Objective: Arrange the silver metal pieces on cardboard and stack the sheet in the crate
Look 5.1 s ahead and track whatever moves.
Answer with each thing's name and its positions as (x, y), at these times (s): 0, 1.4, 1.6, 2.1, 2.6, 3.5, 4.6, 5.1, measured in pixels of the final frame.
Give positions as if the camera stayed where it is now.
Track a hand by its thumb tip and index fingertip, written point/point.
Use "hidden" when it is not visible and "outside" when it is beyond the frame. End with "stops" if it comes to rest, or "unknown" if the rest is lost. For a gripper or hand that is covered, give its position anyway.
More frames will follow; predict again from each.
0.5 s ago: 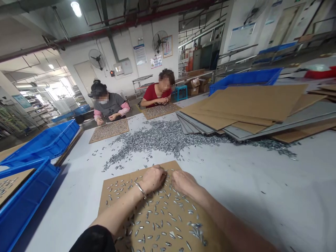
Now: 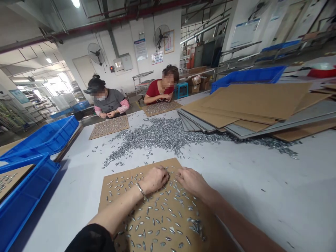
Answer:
left hand: (165, 177)/(166, 182) (171, 180)/(170, 182) (171, 182)/(170, 184) (169, 180)/(169, 182) (159, 171)/(160, 175) (134, 187)/(137, 192) (167, 190)/(169, 192) (153, 181)/(152, 186)
right hand: (178, 176)/(179, 181) (192, 188)/(195, 196) (206, 206)/(205, 211) (210, 211)/(208, 215) (188, 191)/(188, 198) (179, 172)/(178, 175) (178, 188)/(180, 195) (177, 186)/(179, 192)

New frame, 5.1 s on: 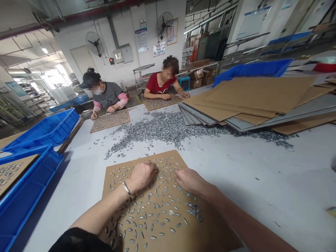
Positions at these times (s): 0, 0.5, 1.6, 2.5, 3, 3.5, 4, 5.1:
left hand: (153, 171)/(153, 175) (170, 182)/(169, 186) (159, 181)/(156, 184) (147, 182)/(146, 186) (147, 183)/(145, 187) (147, 183)/(145, 186) (147, 184)/(146, 187) (138, 194)/(140, 198)
right hand: (176, 175)/(178, 181) (180, 173)/(181, 179) (183, 192)/(185, 198) (185, 186)/(186, 193) (176, 186)/(177, 193) (184, 185)/(183, 190) (185, 179)/(185, 186) (187, 173)/(187, 176)

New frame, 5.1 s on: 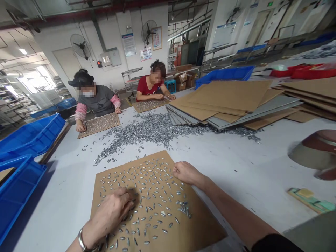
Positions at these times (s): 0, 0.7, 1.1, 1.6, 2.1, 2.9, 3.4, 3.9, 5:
right hand: (177, 173)/(177, 176) (172, 174)/(174, 179) (173, 172)/(175, 179) (173, 184)/(175, 190) (179, 179)/(179, 186) (185, 195)/(184, 202) (182, 189)/(184, 196) (183, 190)/(181, 193) (181, 191)/(182, 196)

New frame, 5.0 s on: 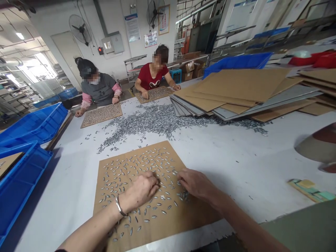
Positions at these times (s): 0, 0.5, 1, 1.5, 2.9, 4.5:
left hand: (157, 185)/(159, 188) (159, 186)/(160, 188) (152, 185)/(154, 189) (151, 186)/(152, 190) (150, 185)/(151, 188) (146, 182)/(149, 185)
right hand: (181, 178)/(181, 183) (179, 177)/(178, 182) (176, 170)/(177, 176) (175, 170)/(176, 175) (178, 167)/(180, 174) (181, 155)/(181, 160)

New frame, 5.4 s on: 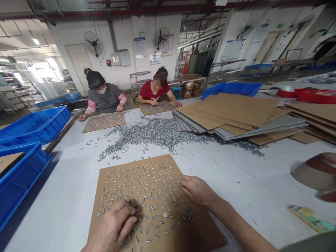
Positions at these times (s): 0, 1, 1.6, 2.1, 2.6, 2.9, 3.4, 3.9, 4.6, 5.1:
small bunch of silver metal pieces: (187, 214) (187, 214) (191, 223) (195, 223) (195, 225) (195, 225) (195, 225) (195, 225) hidden hidden
left hand: (133, 217)/(138, 217) (123, 228)/(128, 223) (177, 219)/(181, 225) (178, 213)/(183, 219) (183, 214)/(186, 219) (165, 220)/(168, 221) (155, 241)/(160, 239) (146, 242)/(153, 243) (146, 237)/(153, 239) (144, 237)/(150, 236)
right hand: (184, 185)/(186, 194) (185, 187)/(184, 191) (197, 218)/(194, 221) (198, 209)/(197, 217) (192, 199)/(190, 205) (190, 198)/(190, 204) (193, 198)/(193, 203) (190, 201)/(191, 209) (189, 206)/(188, 215) (186, 209)/(186, 216)

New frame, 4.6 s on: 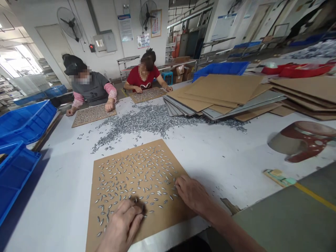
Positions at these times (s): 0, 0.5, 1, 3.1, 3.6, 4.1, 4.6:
left hand: (141, 215)/(147, 215) (139, 215)/(145, 214) (140, 217)/(145, 215) (177, 201)/(185, 206) (175, 202)/(178, 206) (160, 208)/(165, 208) (135, 207)/(138, 208)

